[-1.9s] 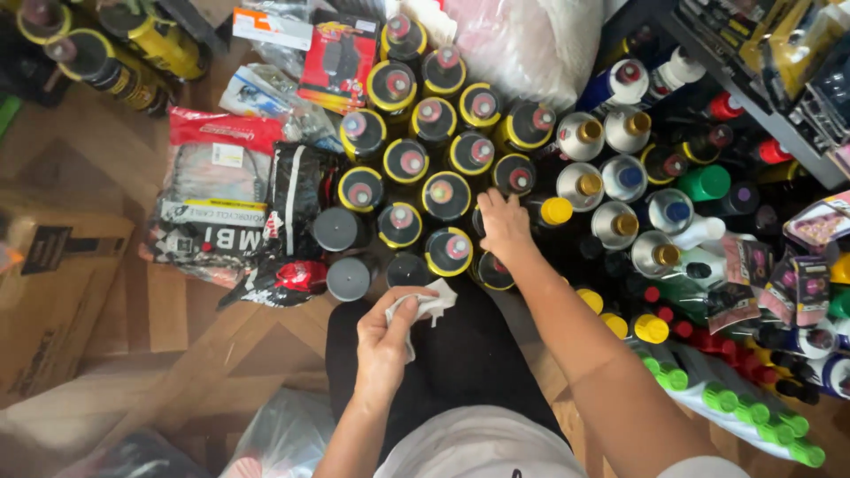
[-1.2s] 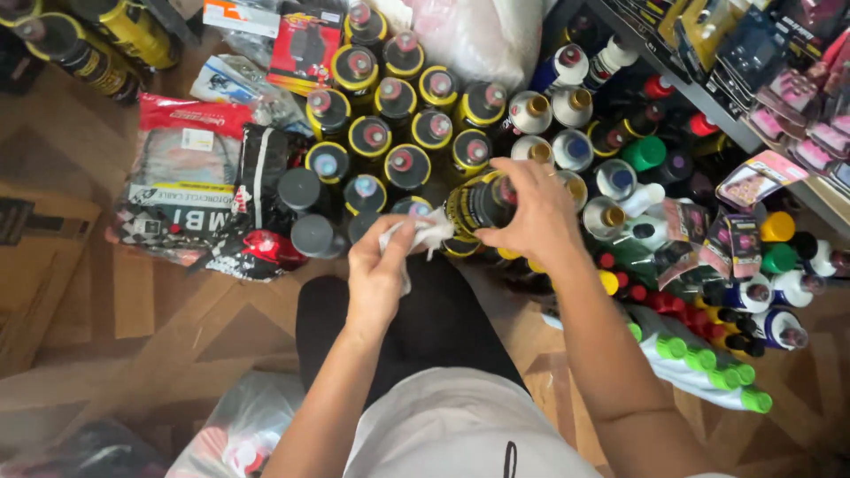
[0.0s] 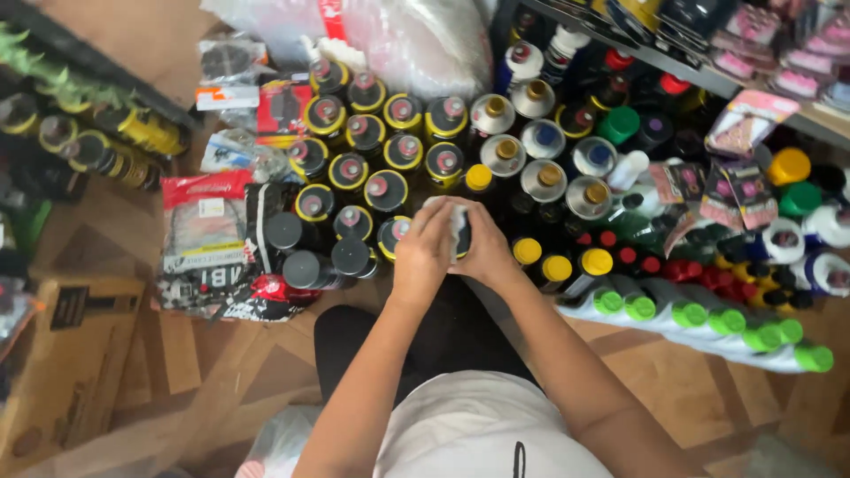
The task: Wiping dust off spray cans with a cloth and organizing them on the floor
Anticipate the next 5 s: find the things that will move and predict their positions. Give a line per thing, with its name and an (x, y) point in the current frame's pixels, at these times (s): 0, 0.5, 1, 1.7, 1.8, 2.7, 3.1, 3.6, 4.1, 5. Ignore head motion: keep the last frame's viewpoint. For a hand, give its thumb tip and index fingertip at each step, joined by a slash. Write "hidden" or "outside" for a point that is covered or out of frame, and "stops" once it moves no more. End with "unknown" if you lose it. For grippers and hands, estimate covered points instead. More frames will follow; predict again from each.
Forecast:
white wiping cloth: (457, 223) (460, 244) (450, 245) (437, 245) (425, 248) (412, 287) (406, 305) (294, 263) (265, 235) (197, 170)
black and yellow spray can: (457, 234) (450, 223) (440, 224) (459, 228) (461, 226) (446, 277) (441, 255) (414, 213) (422, 232) (368, 198)
black and yellow spray can: (348, 171) (348, 171) (348, 171) (348, 171) (348, 171) (348, 171) (348, 171) (348, 171) (326, 191) (217, 153)
left hand: (449, 222)/(452, 202) (466, 257)/(472, 246) (479, 183)/(480, 186) (427, 255)/(427, 227) (416, 255)/(419, 226) (383, 266)/(418, 271) (399, 266)/(414, 286) (296, 257)/(307, 254) (343, 197)/(344, 176) (242, 193)/(200, 133)
right hand: (436, 269)/(453, 202) (444, 247)/(458, 196) (438, 263)/(462, 210) (443, 263)/(460, 198) (444, 261)/(469, 202) (438, 332)/(426, 239) (443, 293)/(435, 209) (406, 237)/(409, 181) (414, 256)/(421, 205) (241, 226)/(252, 145)

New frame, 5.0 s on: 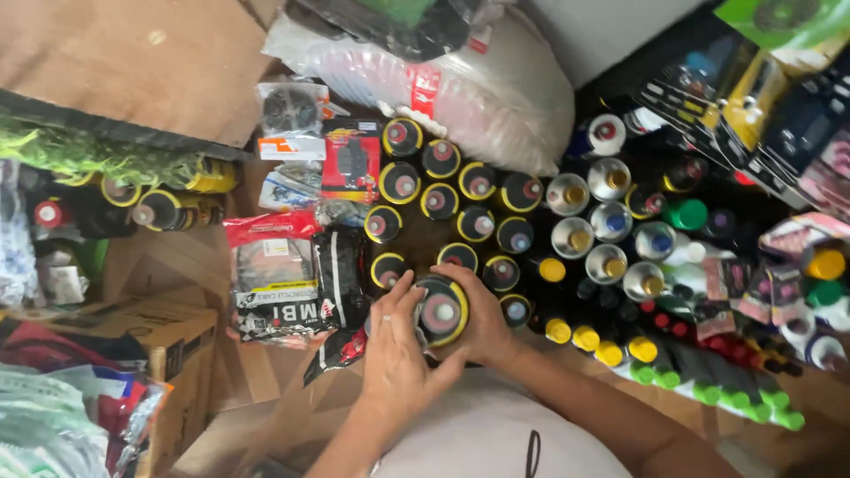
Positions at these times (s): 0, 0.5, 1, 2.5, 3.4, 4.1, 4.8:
white wiping cloth: (420, 325) (433, 317) (405, 352) hidden (323, 331) (373, 250) hidden
black and yellow spray can: (440, 311) (434, 358) (422, 316) (453, 362) (427, 258) (437, 246) (436, 243)
black and yellow spray can: (382, 223) (382, 223) (382, 223) (382, 223) (382, 223) (382, 223) (399, 227)
left hand: (460, 347)/(422, 289) (437, 326)/(451, 317) (414, 369)/(428, 363) (426, 305)/(453, 312) (341, 316)/(344, 322) (385, 253)/(373, 240) (403, 238)/(396, 208)
right hand: (430, 349)/(442, 273) (434, 389)/(436, 302) (421, 352)/(430, 278) (442, 422)/(442, 341) (440, 283)/(419, 237) (435, 248)/(422, 232) (447, 262)/(434, 225)

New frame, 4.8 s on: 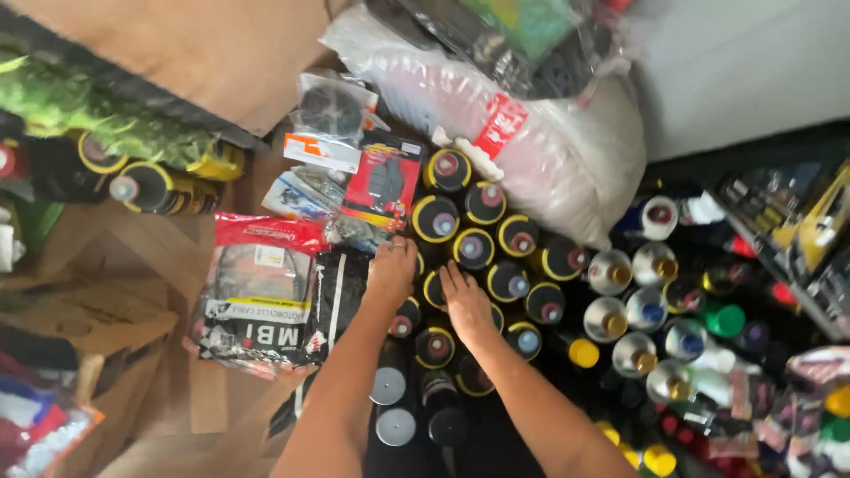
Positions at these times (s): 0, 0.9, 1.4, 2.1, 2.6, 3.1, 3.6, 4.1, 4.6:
black and yellow spray can: (405, 260) (425, 348) (450, 365) (414, 467) (437, 385) (412, 423) (397, 438) (440, 405) (461, 392)
left hand: (406, 272)/(406, 239) (481, 418)/(489, 382) (446, 455)/(457, 437) (430, 458)/(439, 452) (383, 367)/(421, 332) (393, 368)/(417, 346) (396, 397)/(408, 370) (426, 445)/(422, 356) (436, 431)/(444, 342)
right hand: (446, 309)/(443, 268) (429, 429)/(451, 337) (441, 418)/(460, 338) outside/(415, 365) (408, 421)/(457, 337) outside/(416, 366) outside/(399, 383) (406, 438)/(435, 348) (424, 427)/(450, 337)

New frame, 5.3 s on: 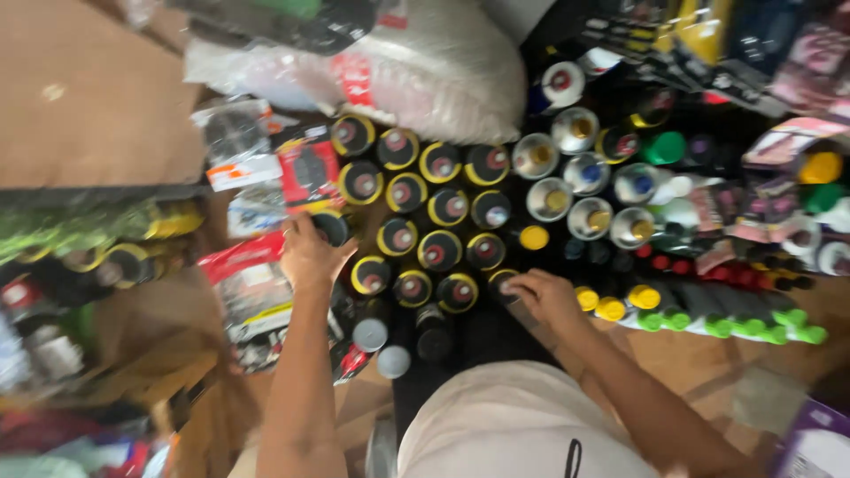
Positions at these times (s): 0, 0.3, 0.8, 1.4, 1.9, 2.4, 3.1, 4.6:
white wiping cloth: hidden hidden hidden (373, 334) (346, 316) (466, 251) hidden (439, 295)
black and yellow spray can: (325, 230) (345, 233) stops
black and yellow spray can: (490, 208) (490, 208) (490, 208) (476, 215) (536, 279) (459, 262) (442, 316) (450, 272)
left hand: (360, 245)/(307, 219) (369, 248)/(325, 220) (355, 262)/(322, 234) (376, 348)/(377, 322) (351, 328)/(349, 300) (457, 265)/(474, 245) (433, 300)/(445, 296) (434, 322)/(445, 290)
right hand: (510, 295)/(511, 290) (568, 236)/(505, 264) (484, 232)/(500, 201) (479, 239)/(485, 196) (538, 313)/(572, 251) (454, 300)/(466, 221) (433, 351)/(440, 244) (459, 286)/(498, 229)

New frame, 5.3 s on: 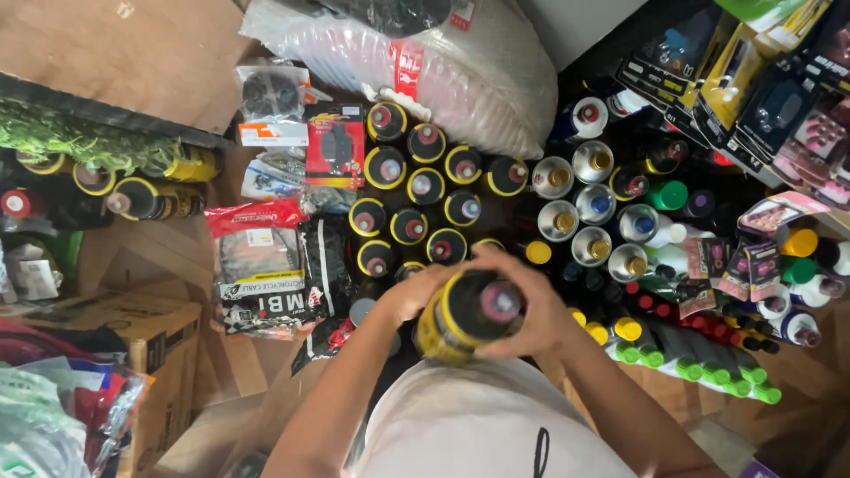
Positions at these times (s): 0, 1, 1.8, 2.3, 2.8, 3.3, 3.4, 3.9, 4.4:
white wiping cloth: hidden (433, 288) (423, 280) (453, 280) (427, 310) (433, 247) (437, 233) (438, 250) (438, 264)
black and yellow spray can: (467, 313) (523, 224) (522, 202) (502, 223) stops
black and yellow spray can: (506, 175) (506, 175) (506, 175) (517, 167) (511, 169) (513, 194) (490, 225) (465, 262) (465, 250)
left hand: (466, 276)/(479, 273) (432, 277)/(434, 270) (423, 282)/(427, 275) (441, 288)/(444, 284) (429, 311)/(431, 305) (432, 255)/(434, 243) (441, 246)/(444, 225) (455, 286)/(454, 247) (443, 270)/(448, 254)
right hand: (475, 356)/(476, 255) (506, 254)/(531, 195) (510, 232)/(522, 193) (509, 187)/(540, 158) (508, 181)/(535, 144) (509, 218)/(536, 170) (486, 252)/(511, 198) (458, 293)/(464, 238) (464, 289)/(467, 222)

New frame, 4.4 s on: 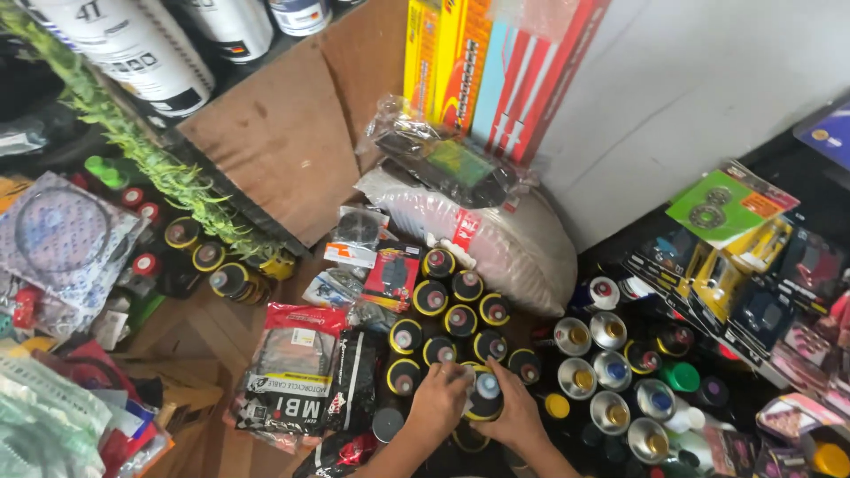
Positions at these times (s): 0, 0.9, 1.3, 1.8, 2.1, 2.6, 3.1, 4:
white wiping cloth: (464, 385) hidden hidden hidden hidden hidden hidden (412, 424)
black and yellow spray can: (481, 392) (488, 398) (477, 376) (483, 383) (480, 386) (481, 402) (469, 422) (514, 363)
left hand: (466, 392)/(474, 377) (510, 374)/(505, 368) (515, 390)/(514, 381) (474, 386)/(474, 379) (463, 373)/(462, 362) (458, 375)/(461, 372) (427, 384)/(447, 397) (420, 405)/(415, 414)
right hand: (475, 426)/(492, 360) (481, 434)/(497, 368) (488, 384)/(512, 339) (471, 415)/(497, 345) (468, 421)/(491, 352) (470, 431)/(488, 374) (471, 454)/(483, 380) (511, 387)/(530, 340)

